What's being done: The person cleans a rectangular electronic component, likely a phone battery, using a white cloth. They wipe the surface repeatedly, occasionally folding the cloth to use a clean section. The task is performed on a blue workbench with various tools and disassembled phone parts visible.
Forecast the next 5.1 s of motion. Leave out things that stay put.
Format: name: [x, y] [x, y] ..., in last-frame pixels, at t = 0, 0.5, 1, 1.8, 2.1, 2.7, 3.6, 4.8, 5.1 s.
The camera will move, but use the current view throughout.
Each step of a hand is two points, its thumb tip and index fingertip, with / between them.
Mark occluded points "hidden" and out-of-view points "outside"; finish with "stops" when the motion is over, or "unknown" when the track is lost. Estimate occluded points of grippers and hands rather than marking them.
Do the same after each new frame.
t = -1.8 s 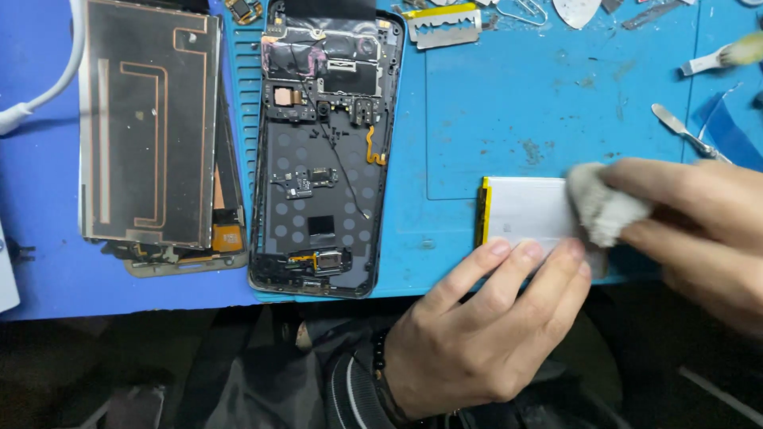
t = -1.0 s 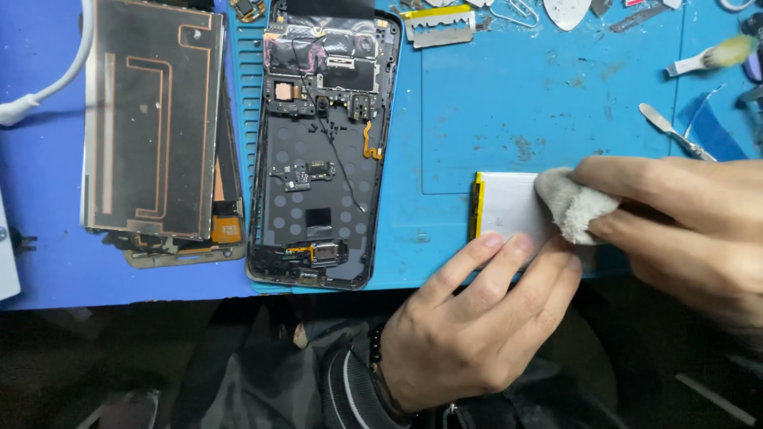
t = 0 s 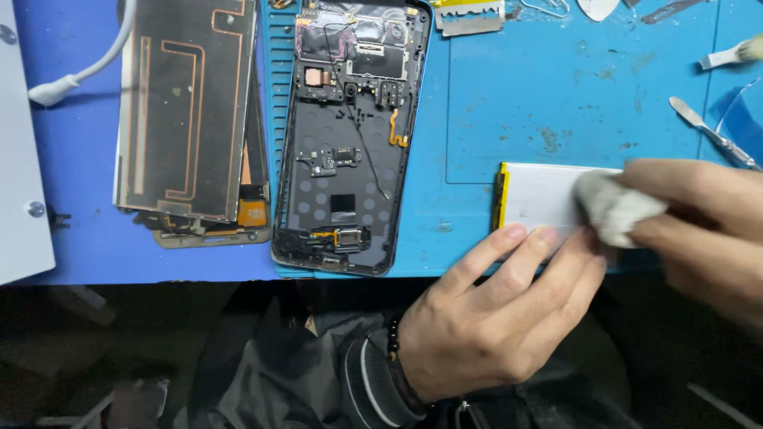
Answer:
white cleaning cloth: [615, 207] [613, 215] [588, 223] [588, 191] [558, 215] [537, 190] [648, 199] [641, 215] [660, 221]
right hand: [631, 239]/[618, 215] [626, 239]/[595, 204] [624, 243]/[579, 212] [610, 218]/[596, 187] [601, 251]/[581, 222] [582, 231]/[554, 208] [658, 233]/[639, 195] [667, 238]/[655, 209] [676, 244]/[646, 202]

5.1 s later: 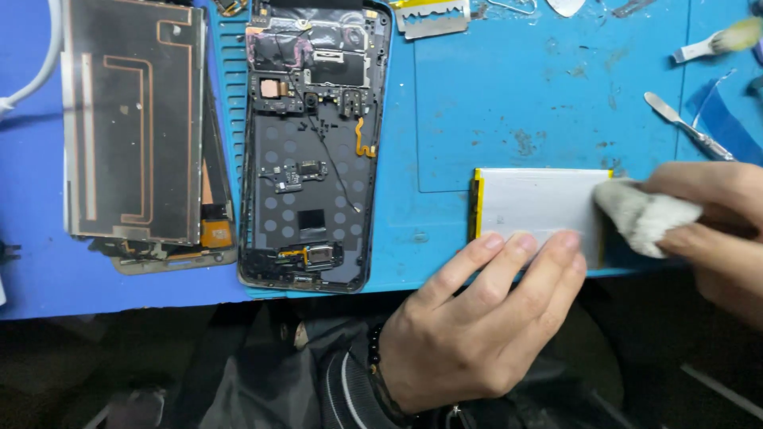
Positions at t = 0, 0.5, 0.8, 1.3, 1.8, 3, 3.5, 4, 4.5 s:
white cleaning cloth: [644, 216] [637, 220] [623, 204] [599, 201] [609, 199] [638, 209] [623, 214] [609, 200] [628, 217]
right hand: [660, 239]/[630, 197] [649, 247]/[645, 231] [645, 233]/[625, 179] [631, 230]/[620, 201] [645, 244]/[629, 191] [644, 236]/[628, 196] [639, 244]/[624, 196] [646, 244]/[626, 198] [642, 245]/[628, 201]

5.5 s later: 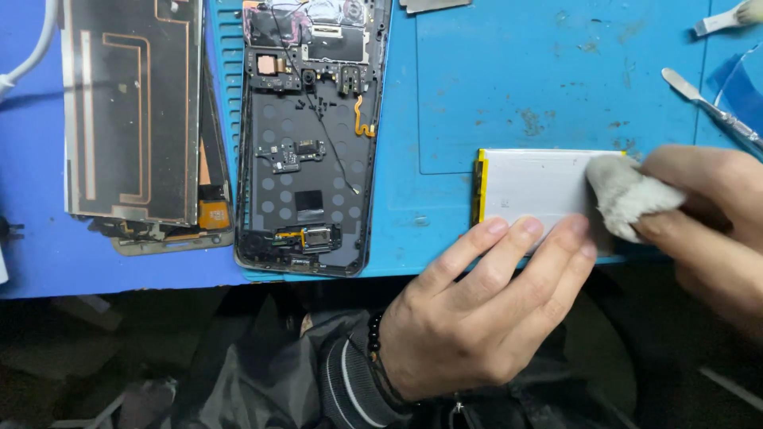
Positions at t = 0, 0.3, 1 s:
white cleaning cloth: [629, 194] [642, 206] [648, 192]
right hand: [659, 228]/[642, 178] [654, 231]/[645, 174] [654, 219]/[634, 216]

